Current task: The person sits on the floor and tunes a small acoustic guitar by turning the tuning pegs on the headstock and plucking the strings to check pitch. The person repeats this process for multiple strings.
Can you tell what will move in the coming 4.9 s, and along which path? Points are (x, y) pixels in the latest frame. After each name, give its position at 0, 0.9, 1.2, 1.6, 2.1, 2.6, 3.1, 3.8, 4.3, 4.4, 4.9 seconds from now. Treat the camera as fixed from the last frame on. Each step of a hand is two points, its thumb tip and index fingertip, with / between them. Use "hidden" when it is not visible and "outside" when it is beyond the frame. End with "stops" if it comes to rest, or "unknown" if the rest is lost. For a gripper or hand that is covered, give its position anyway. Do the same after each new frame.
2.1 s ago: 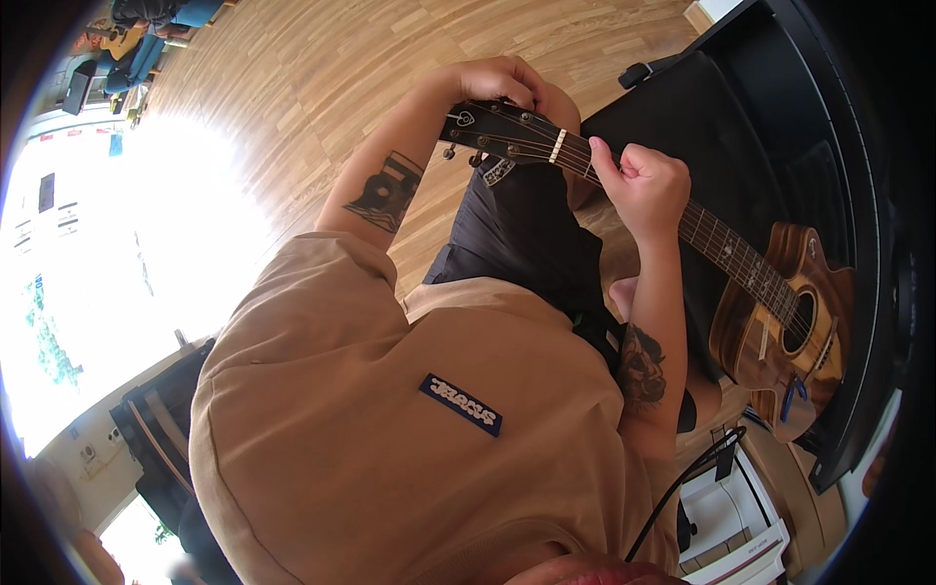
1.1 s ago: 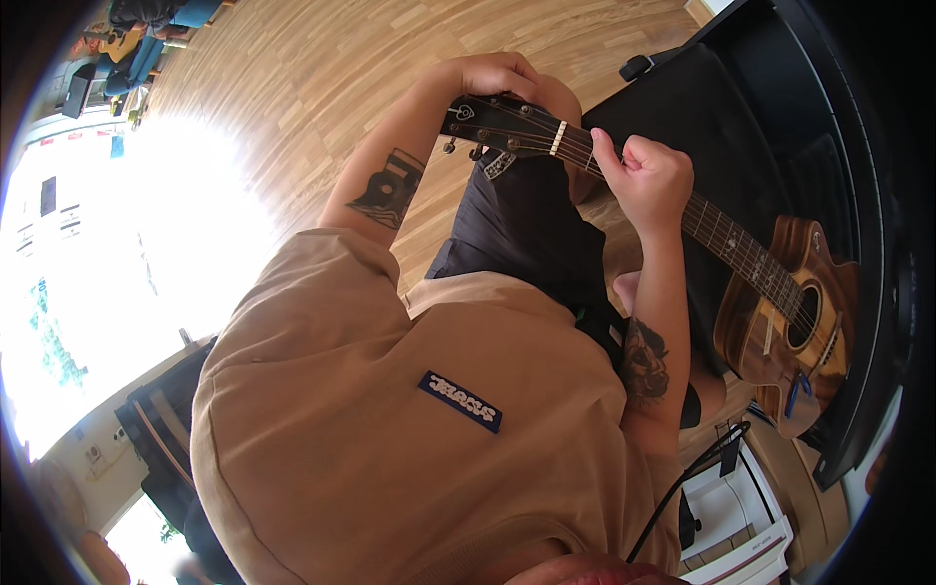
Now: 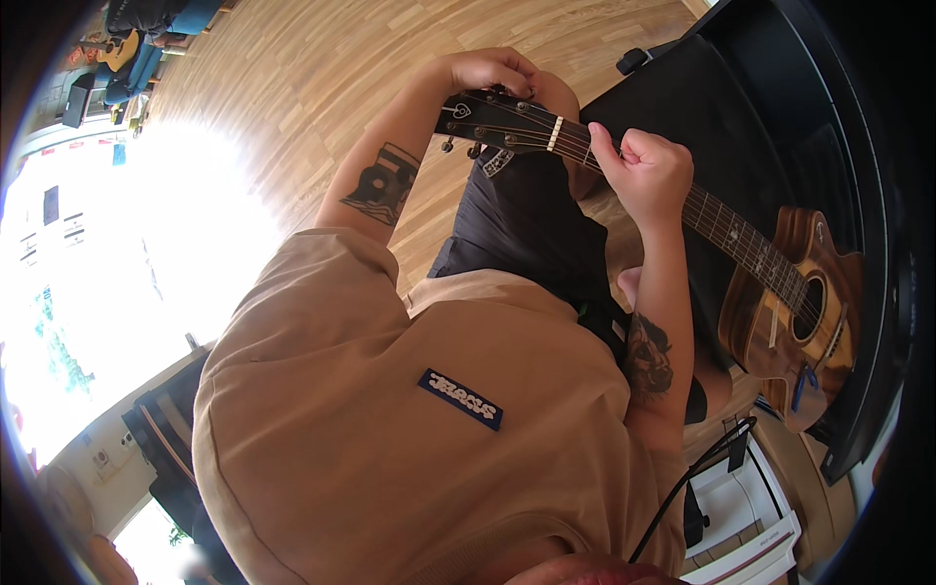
small wooden acoustic guitar: (746, 246) (741, 242) (750, 248) (756, 255) (757, 257) (759, 257) (760, 260) (759, 254) (767, 259) (766, 261) (759, 260)
left hand: (531, 95)/(529, 103) (538, 96)/(540, 99) (534, 96)/(541, 101) (530, 94)/(530, 100) (542, 95)/(515, 99) (532, 92)/(507, 94) (527, 94)/(536, 101) (537, 101)/(519, 102) (531, 97)/(534, 100) (536, 98)/(537, 102) (527, 100)/(530, 106)
right hand: (596, 124)/(637, 170) (623, 135)/(666, 177) (672, 164)/(705, 204) (694, 182)/(721, 224) (706, 200)/(729, 239) (709, 201)/(733, 246) (709, 203)/(733, 246) (727, 205)/(747, 250) stops

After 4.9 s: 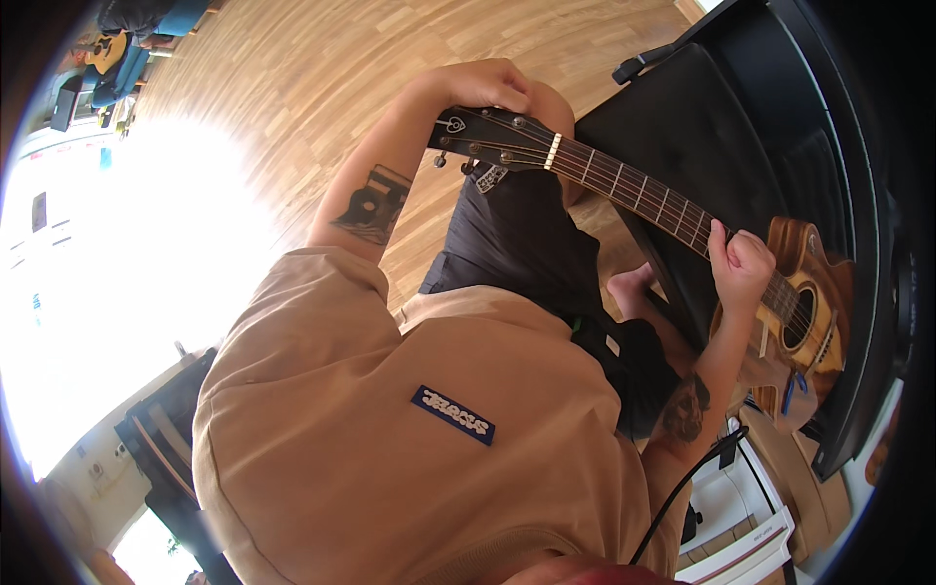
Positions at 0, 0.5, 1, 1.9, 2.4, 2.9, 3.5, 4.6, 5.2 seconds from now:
small wooden acoustic guitar: (753, 275) (754, 276) (753, 273) (730, 248) (745, 253) (753, 271) (755, 275) (722, 248) (729, 250)
left hand: (522, 109)/(524, 116) (524, 107)/(535, 114) (538, 110)/(518, 113) (535, 111)/(537, 110) (527, 108)/(530, 109) (527, 92)/(522, 91) (556, 121)/(564, 118) (521, 109)/(537, 119) (524, 107)/(532, 117)
right hand: (720, 215)/(739, 261) (725, 216)/(739, 261) (726, 217)/(739, 262) (723, 219)/(735, 261) (724, 220)/(740, 264) (723, 217)/(740, 264) (750, 224)/(757, 242) (575, 125)/(614, 154) (587, 125)/(621, 153)

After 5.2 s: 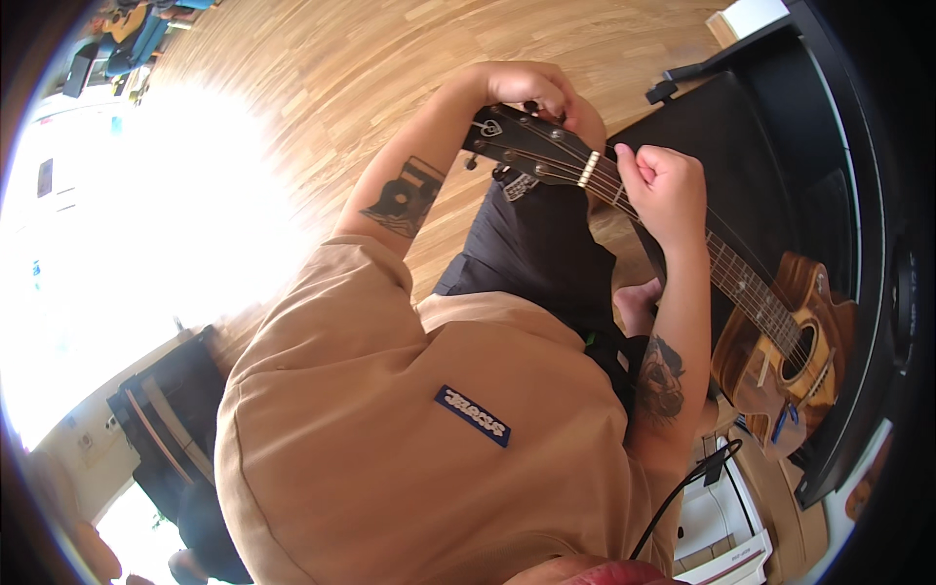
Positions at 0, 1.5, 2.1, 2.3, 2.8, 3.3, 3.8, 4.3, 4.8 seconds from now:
left hand: (559, 120)/(565, 131) (567, 126)/(550, 124) (580, 131)/(580, 133) (573, 121)/(567, 129) (568, 117)/(559, 119) (575, 128)/(574, 134) (572, 125)/(553, 125) (575, 123)/(578, 128) (569, 122)/(549, 119)

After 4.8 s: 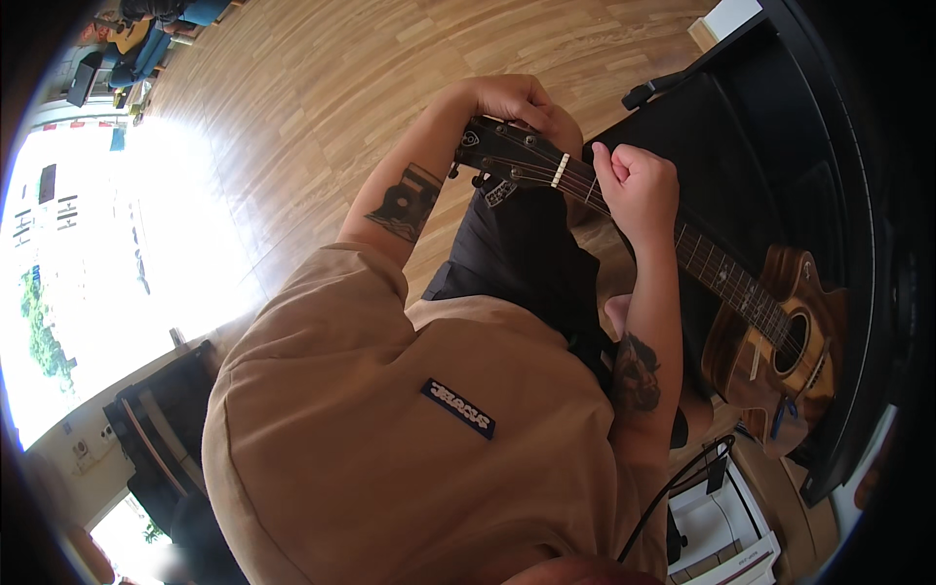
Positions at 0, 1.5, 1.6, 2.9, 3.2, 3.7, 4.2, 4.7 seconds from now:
left hand: (546, 131)/(527, 130) (542, 130)/(537, 130) (545, 131)/(541, 132) (540, 122)/(530, 132) (533, 128)/(544, 137) (547, 132)/(552, 140) (554, 129)/(522, 129) (553, 134)/(544, 139)

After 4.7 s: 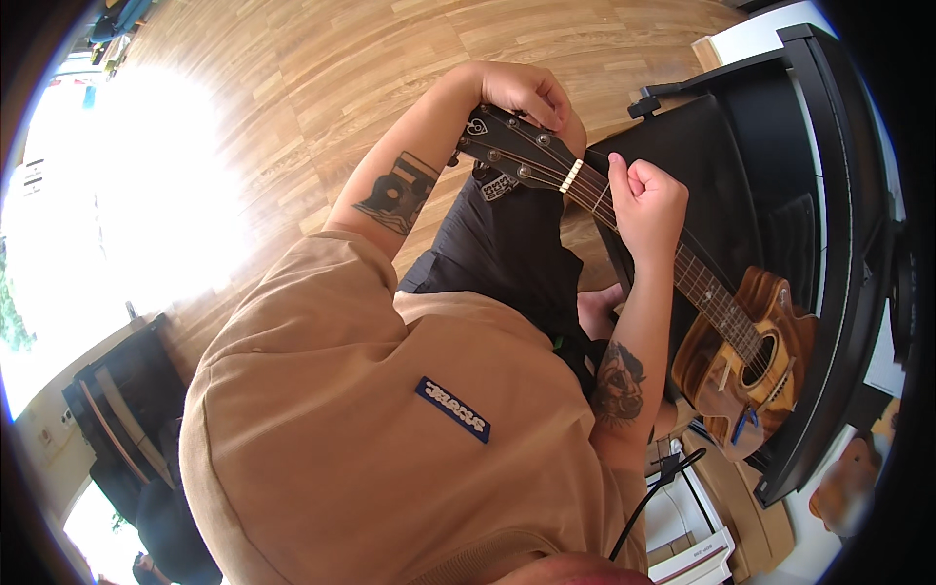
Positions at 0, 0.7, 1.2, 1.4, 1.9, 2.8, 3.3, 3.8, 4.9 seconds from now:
left hand: (561, 132)/(550, 135) (557, 126)/(531, 122) (539, 128)/(550, 129) (548, 126)/(545, 133) (547, 124)/(540, 123) (559, 133)/(523, 126) (558, 134)/(551, 136) (556, 128)/(527, 127) (551, 126)/(531, 126)

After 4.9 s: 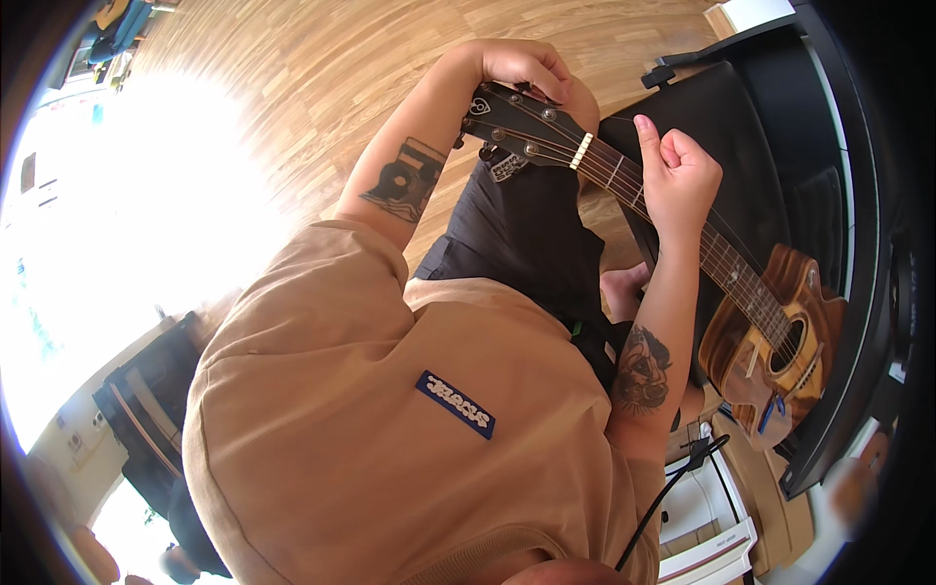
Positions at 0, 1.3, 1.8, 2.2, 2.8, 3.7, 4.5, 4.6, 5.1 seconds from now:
left hand: (560, 100)/(539, 102) (563, 102)/(530, 94) (554, 104)/(552, 99) (556, 105)/(549, 106) (550, 100)/(545, 103) (535, 92)/(549, 95) (554, 101)/(555, 106) (555, 101)/(557, 106) (550, 95)/(563, 104)
right hand: (638, 115)/(674, 168) (643, 111)/(671, 167) (695, 139)/(715, 188) (737, 170)/(750, 223) (790, 229)/(793, 275) (814, 309)/(814, 328) (619, 138)/(632, 121) (585, 118)/(594, 108) (562, 77)/(609, 92)

